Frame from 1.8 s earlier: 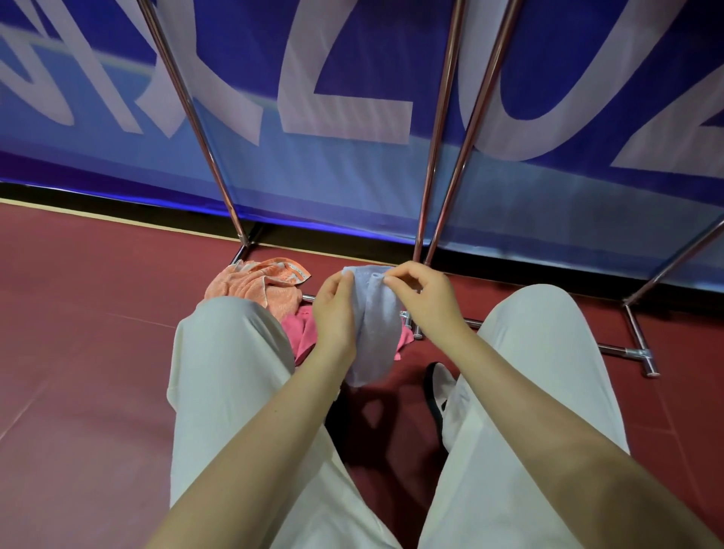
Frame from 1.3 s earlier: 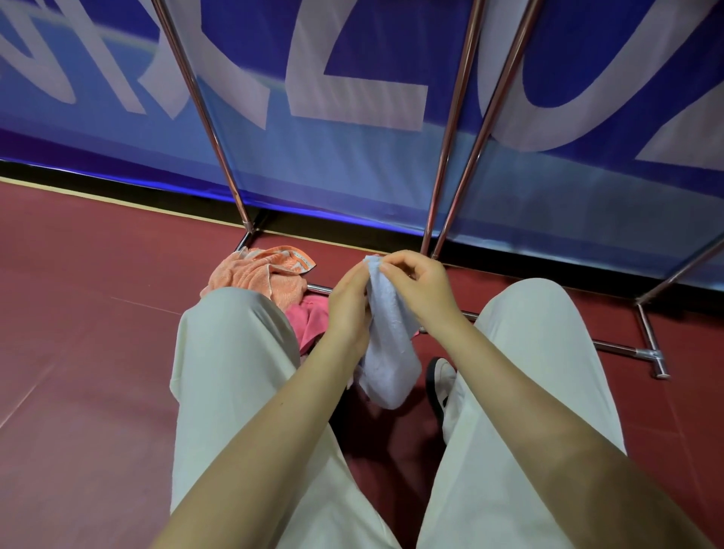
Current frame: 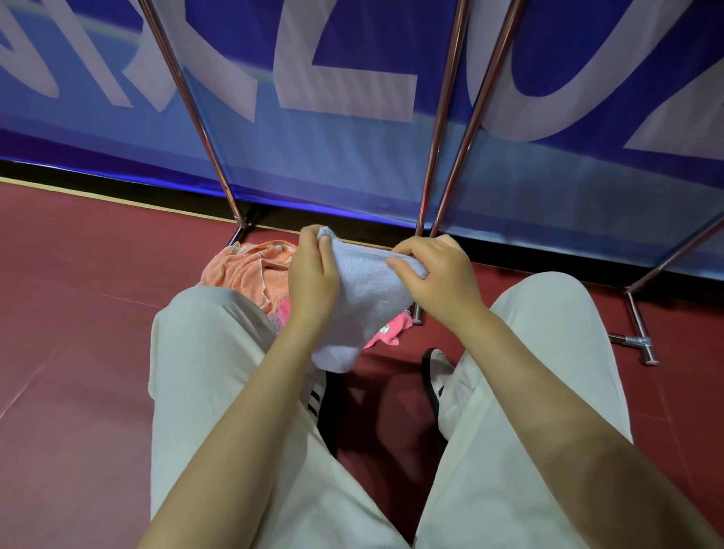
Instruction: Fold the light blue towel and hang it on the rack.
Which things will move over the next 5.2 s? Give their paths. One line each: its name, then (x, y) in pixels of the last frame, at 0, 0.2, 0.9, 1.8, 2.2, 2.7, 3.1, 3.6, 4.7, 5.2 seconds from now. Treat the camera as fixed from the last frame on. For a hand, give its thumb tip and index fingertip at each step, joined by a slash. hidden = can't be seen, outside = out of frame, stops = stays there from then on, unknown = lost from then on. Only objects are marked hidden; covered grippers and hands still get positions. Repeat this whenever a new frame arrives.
light blue towel: (362, 294) (372, 309) (372, 299) (373, 307) (378, 283) (397, 322) (390, 297) (381, 307) (387, 298) (341, 265)
left hand: (321, 235)/(332, 235) (315, 238)/(329, 242) (314, 238)/(327, 247) (309, 233)/(314, 235) (319, 231)/(330, 233) (347, 263)/(360, 264) (362, 258)/(372, 257) (348, 253)/(359, 252) (373, 241)/(380, 239) (314, 174)/(322, 172)
right hand: (392, 253)/(395, 255) (393, 260)/(397, 253) (397, 263)/(408, 264) (389, 257)/(401, 259) (410, 246)/(411, 251) (421, 250)/(421, 257) (396, 249)/(398, 252) (376, 254)/(368, 249) (385, 265)/(389, 248) (358, 287)/(352, 279)

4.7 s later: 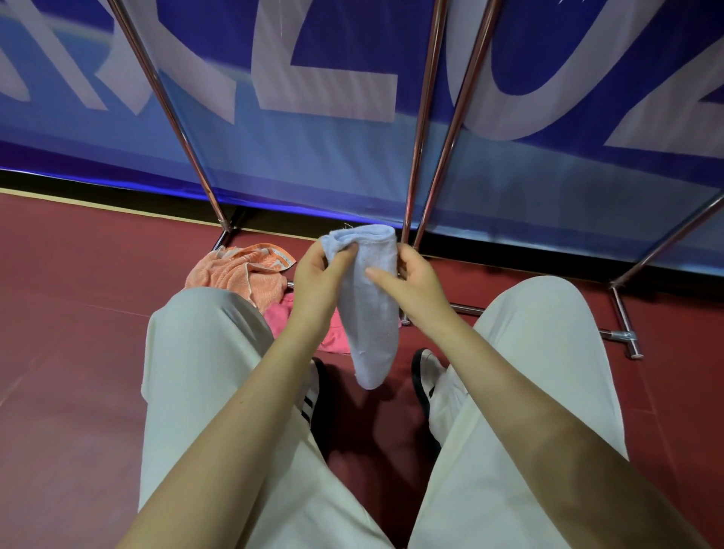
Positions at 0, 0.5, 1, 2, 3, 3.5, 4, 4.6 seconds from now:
light blue towel: (368, 303) (321, 272) outside outside outside outside outside outside
left hand: (352, 246)/(359, 244) (288, 179)/(296, 176) outside outside outside outside outside outside
right hand: (366, 270)/(370, 252) (340, 292)/(334, 284) outside outside outside outside outside outside

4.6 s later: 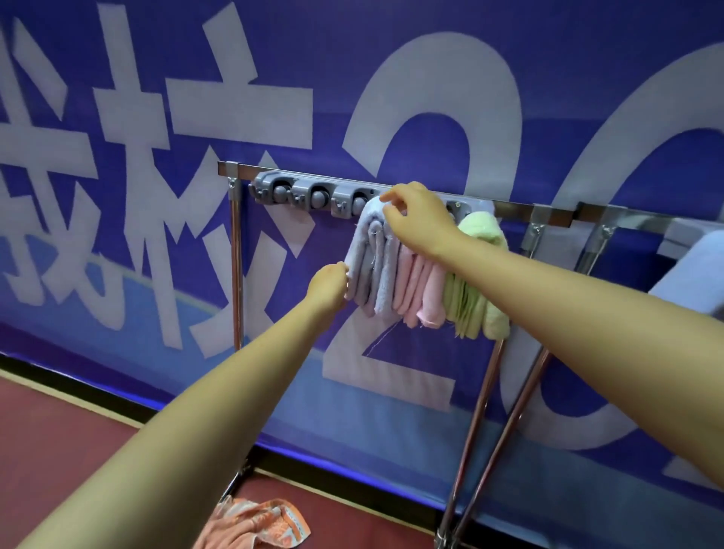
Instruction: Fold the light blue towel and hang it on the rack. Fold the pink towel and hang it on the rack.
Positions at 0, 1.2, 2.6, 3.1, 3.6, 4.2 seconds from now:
light blue towel: (372, 258) hidden (378, 283) stops
left hand: (341, 273)/(357, 278) outside (372, 509)/(376, 503) (452, 533)/(465, 539) outside outside
right hand: (390, 207)/(381, 200) outside (397, 467)/(394, 470) (505, 459)/(509, 472) outside outside

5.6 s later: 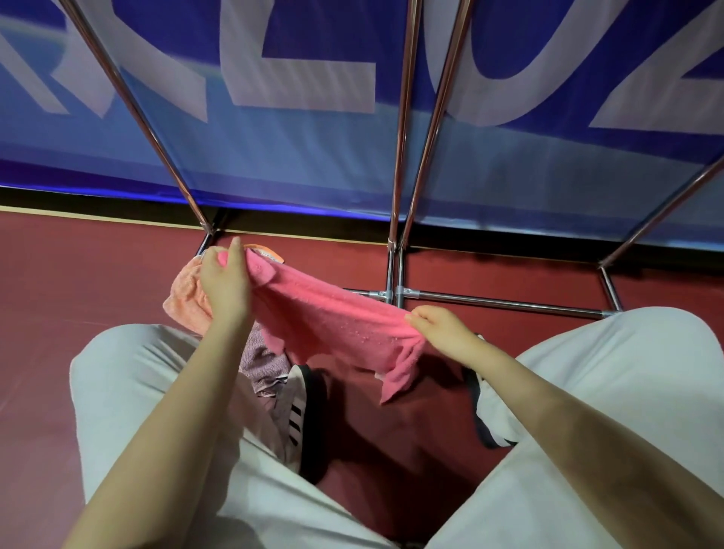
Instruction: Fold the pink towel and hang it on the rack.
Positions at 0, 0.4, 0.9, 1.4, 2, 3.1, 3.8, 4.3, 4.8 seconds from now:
bright pink towel: (334, 320) (381, 328) (376, 347) (359, 338) (344, 329) (369, 329) (342, 341) (375, 293) (382, 345)
left hand: (234, 240)/(234, 264) (314, 272)/(313, 259) (367, 284)/(365, 305) (307, 261)/(309, 284) (229, 247)/(244, 264) (317, 250)/(325, 259) (321, 260)/(323, 261) (341, 264)/(343, 287) (379, 284)/(381, 301)
right hand: (408, 316)/(419, 330) (386, 284)/(385, 291) (378, 276)/(378, 283) (378, 322)/(400, 335) (396, 351)/(426, 354) (388, 306)/(386, 289) (344, 316)/(350, 322) (405, 259)/(400, 263) (399, 270)/(383, 276)

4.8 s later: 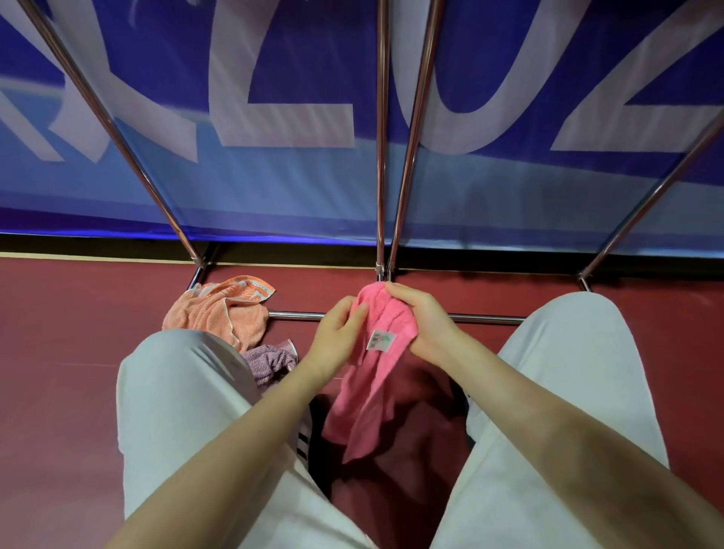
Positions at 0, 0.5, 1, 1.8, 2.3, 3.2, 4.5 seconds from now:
bright pink towel: (371, 362) (378, 343) (366, 337) (376, 331) (380, 347) (384, 345) (316, 353)
left hand: (365, 304)/(368, 320) (344, 311)/(340, 328) (308, 296)/(320, 307) (347, 282)/(359, 289) (353, 276)/(374, 280) (345, 262)/(363, 279) (217, 265)/(233, 277)
right hand: (383, 289)/(368, 296) (392, 279)/(379, 289) (414, 290)/(406, 285) (374, 289)/(375, 292) (368, 282)/(367, 286) (368, 293)/(373, 299) (400, 375)/(412, 377)

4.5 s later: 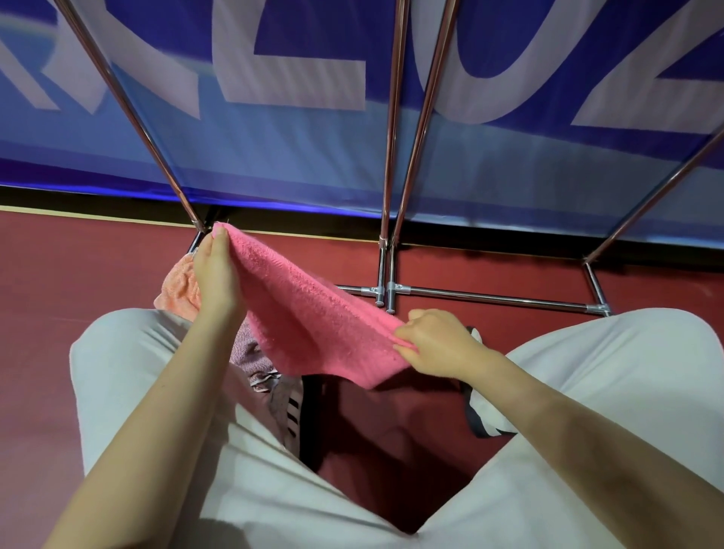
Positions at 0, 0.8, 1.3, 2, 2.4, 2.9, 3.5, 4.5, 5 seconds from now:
bright pink towel: (317, 319) (298, 323) (306, 305) (313, 309) (313, 312) (359, 298) (367, 301) (352, 301) (360, 303)
left hand: (219, 223)/(235, 237) (195, 236)/(208, 251) (205, 231)/(215, 250) (228, 232)/(239, 249) (211, 235)/(227, 247) (236, 248)/(250, 255) (296, 243)/(307, 248) (342, 247)/(360, 241) (340, 239)/(354, 238)
right hand: (400, 346)/(412, 349) (387, 344)/(396, 350) (405, 313)/(409, 314) (414, 309)/(417, 311) (414, 305)/(422, 307) (466, 249)/(462, 246) (429, 251)/(427, 251) (354, 248)/(341, 239) (366, 241)/(361, 228)

